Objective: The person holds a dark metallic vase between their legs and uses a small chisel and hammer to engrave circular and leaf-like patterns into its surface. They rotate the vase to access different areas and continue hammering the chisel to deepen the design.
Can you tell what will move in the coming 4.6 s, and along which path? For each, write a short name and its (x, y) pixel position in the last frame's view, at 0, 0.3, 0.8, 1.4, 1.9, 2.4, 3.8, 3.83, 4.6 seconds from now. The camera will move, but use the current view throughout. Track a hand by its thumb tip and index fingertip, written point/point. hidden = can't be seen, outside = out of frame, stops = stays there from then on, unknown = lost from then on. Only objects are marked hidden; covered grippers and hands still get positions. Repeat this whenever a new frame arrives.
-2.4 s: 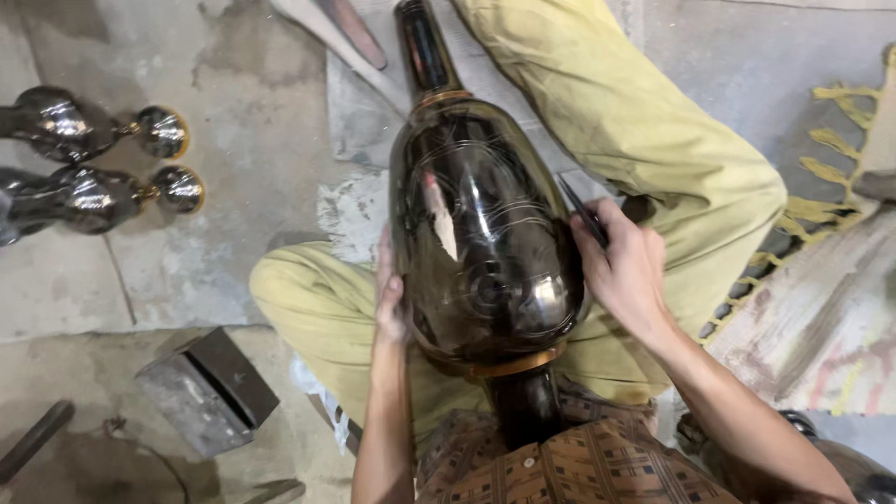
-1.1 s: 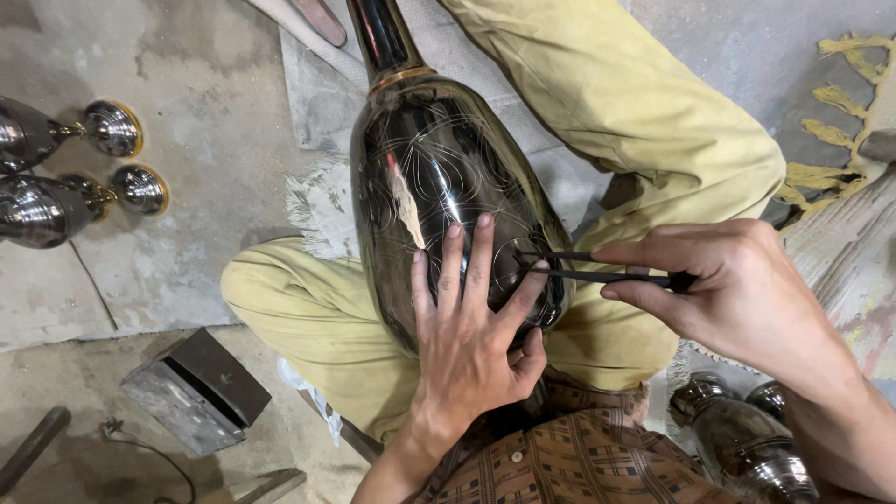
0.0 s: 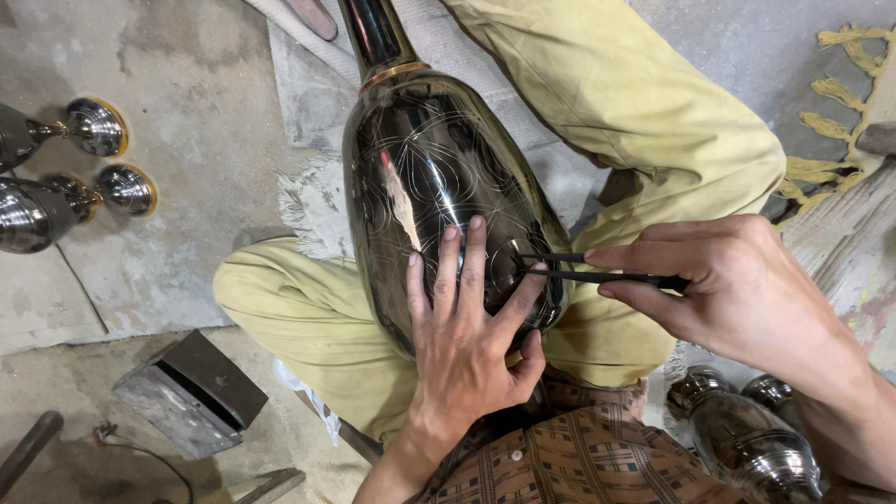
large dark engraved metal vase: (448, 213) (445, 213) (435, 218) (429, 223) (422, 229) (423, 236) (423, 235) (423, 236) (457, 227)
black two-pronged engraving divider: (605, 272) (589, 269) (567, 255) (541, 239) (554, 254) (567, 269) (528, 260) (526, 261) (570, 179)
left hand: (530, 334)/(544, 266) (528, 332)/(537, 266) (528, 325)/(520, 272) (522, 329)/(518, 273) (524, 325)/(501, 267) (537, 275)/(513, 268) (515, 333)/(437, 234) (516, 333)/(437, 234) (335, 284)/(345, 221)
right hand: (610, 289)/(598, 255) (610, 285)/(595, 261) (573, 253)/(589, 235) (601, 215)/(523, 235) (599, 278)/(616, 302) (540, 255)/(581, 275) (606, 254)/(619, 221) (606, 250)/(614, 215) (571, 184)/(557, 197)

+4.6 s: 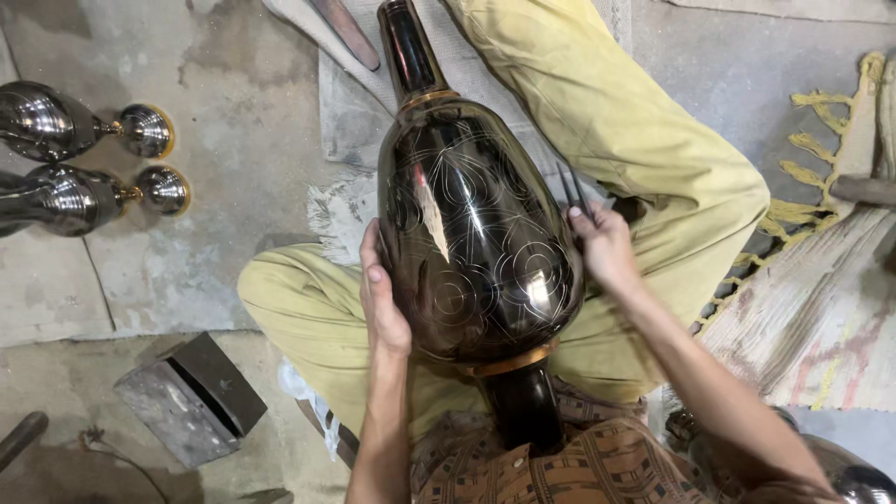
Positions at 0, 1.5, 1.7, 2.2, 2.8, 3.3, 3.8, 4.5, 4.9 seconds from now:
black two-pronged engraving divider: (577, 197) (593, 275) (589, 271) (587, 272) stops
left hand: (369, 269)/(373, 219) (547, 316)/(535, 272) stops
right hand: (577, 202)/(564, 213) (603, 297)/(597, 265) stops

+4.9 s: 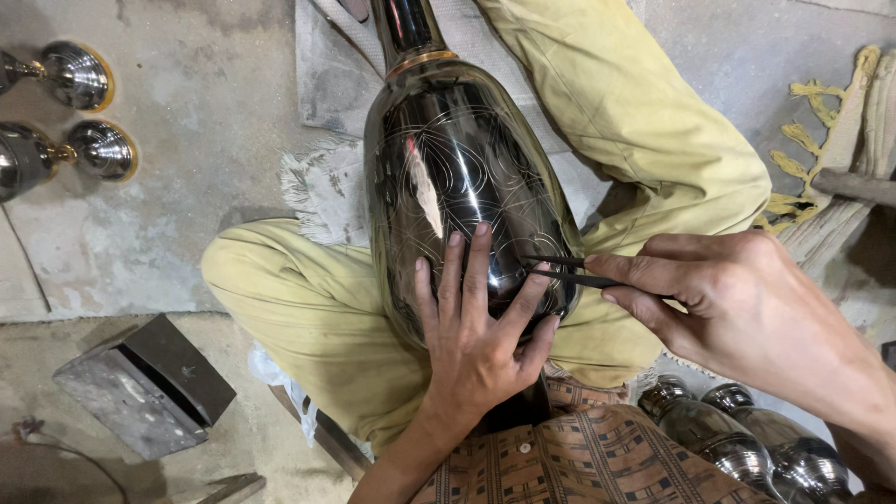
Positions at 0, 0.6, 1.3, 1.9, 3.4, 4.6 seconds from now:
large dark engraved metal vase: (468, 204) (467, 205) (458, 213) (456, 212) (452, 223) (461, 211)
black two-pronged engraving divider: (595, 273) (588, 274) hidden hidden (568, 274) (579, 277)
left hand: (554, 317)/(547, 269) (552, 317)/(543, 269) (549, 313)/(531, 264) (552, 316)/(534, 266) (555, 283)/(534, 273) (556, 317)/(503, 219)
right hand: (620, 302)/(604, 265) (626, 300)/(607, 270) (598, 256)/(613, 235) (591, 241)/(586, 229) (561, 264)/(601, 283) (671, 274)/(610, 246)

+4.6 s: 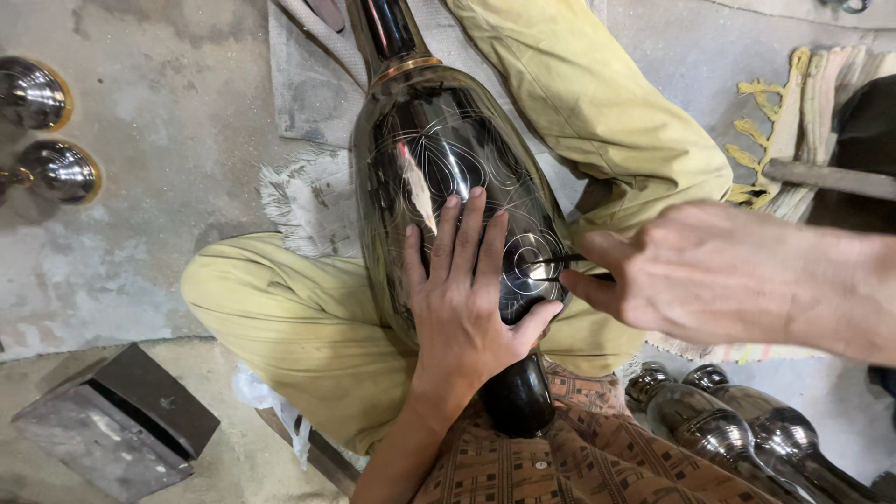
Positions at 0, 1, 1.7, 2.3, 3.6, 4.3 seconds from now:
large dark engraved metal vase: (456, 210) (475, 216) (450, 218) (465, 215) (456, 209) (456, 209)
black two-pronged engraving divider: (571, 267) (596, 250) (577, 178) (609, 255) (587, 262) (587, 261)
left hand: (556, 308)/(499, 215) (523, 305)/(428, 214) (337, 267)/(343, 231) (513, 316)/(490, 286) (553, 314)/(539, 261) (551, 315)/(539, 263)
right hand: (660, 256)/(597, 236) (640, 246)/(561, 228) (577, 201)/(566, 198) (602, 274)/(589, 238) (603, 285)/(583, 250) (601, 284)/(582, 247)

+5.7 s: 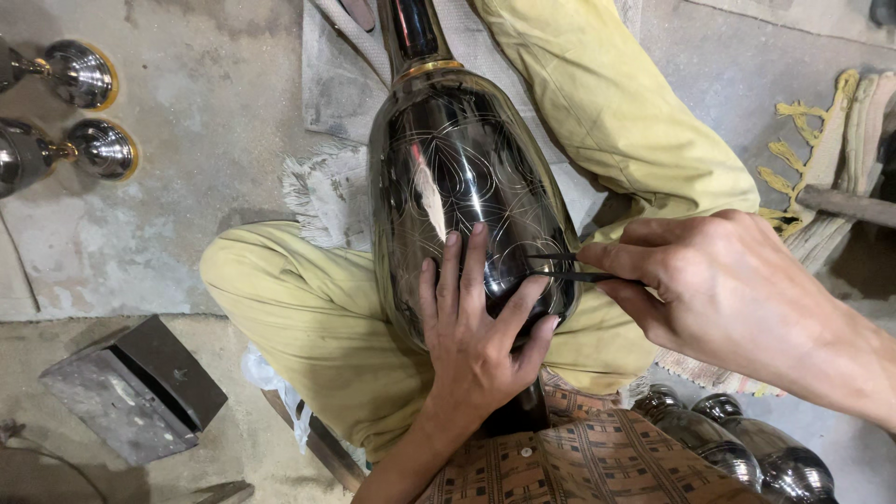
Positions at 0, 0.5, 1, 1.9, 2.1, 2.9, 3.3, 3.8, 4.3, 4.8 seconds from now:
black two-pronged engraving divider: (585, 270) (574, 259) (564, 248) (570, 251) (590, 253) (576, 278) (586, 250) (544, 278) (581, 275) (596, 232)
left hand: (551, 316)/(540, 278) (535, 312)/(484, 279) (530, 306)/(489, 273) (544, 306)/(535, 276) (546, 307)/(545, 271) (579, 299)/(538, 270) (565, 273)/(546, 277) (566, 319)/(493, 213) (561, 321)/(493, 218) (562, 322)/(489, 222)
right hand: (615, 280)/(594, 254) (584, 248)/(582, 253) (659, 221)/(614, 225) (630, 236)/(580, 221) (676, 249)/(586, 228) (583, 257)/(617, 286) (585, 266)/(593, 261) (611, 295)/(567, 288) (680, 276)/(633, 275) (607, 262)/(669, 238)

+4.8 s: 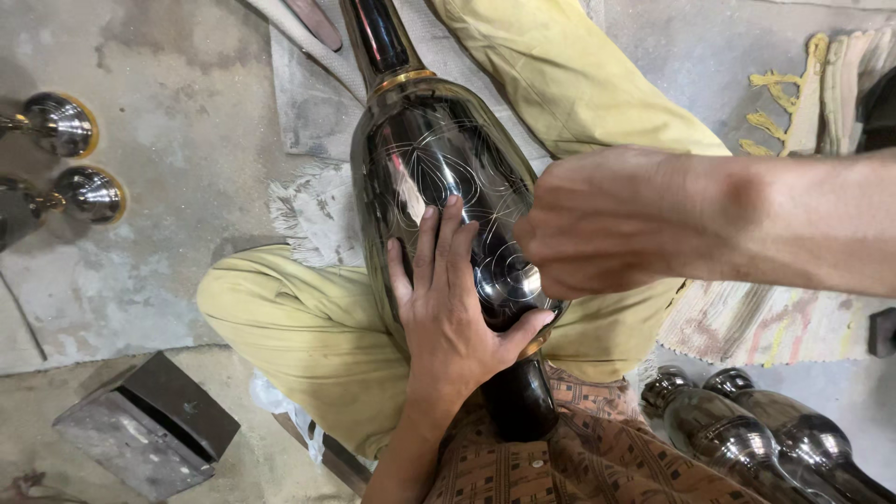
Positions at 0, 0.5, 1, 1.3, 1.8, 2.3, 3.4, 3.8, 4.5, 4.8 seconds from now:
black two-pronged engraving divider: (575, 223) (585, 181) (568, 194) (585, 220) (599, 269) (593, 266) (586, 267) stops
left hand: (551, 314)/(468, 224) (408, 260)/(349, 220) (366, 274)/(353, 223) (357, 263)/(349, 225) (546, 317)/(537, 273) stops
right hand: (587, 252)/(643, 222) (570, 200)/(561, 165) (567, 210)/(560, 203) (574, 227)/(565, 210) (604, 290)/(600, 242) (606, 287)/(595, 257) (608, 287)/(594, 261) (605, 289)/(592, 262) (605, 286)/(591, 260) (614, 289)/(593, 262)

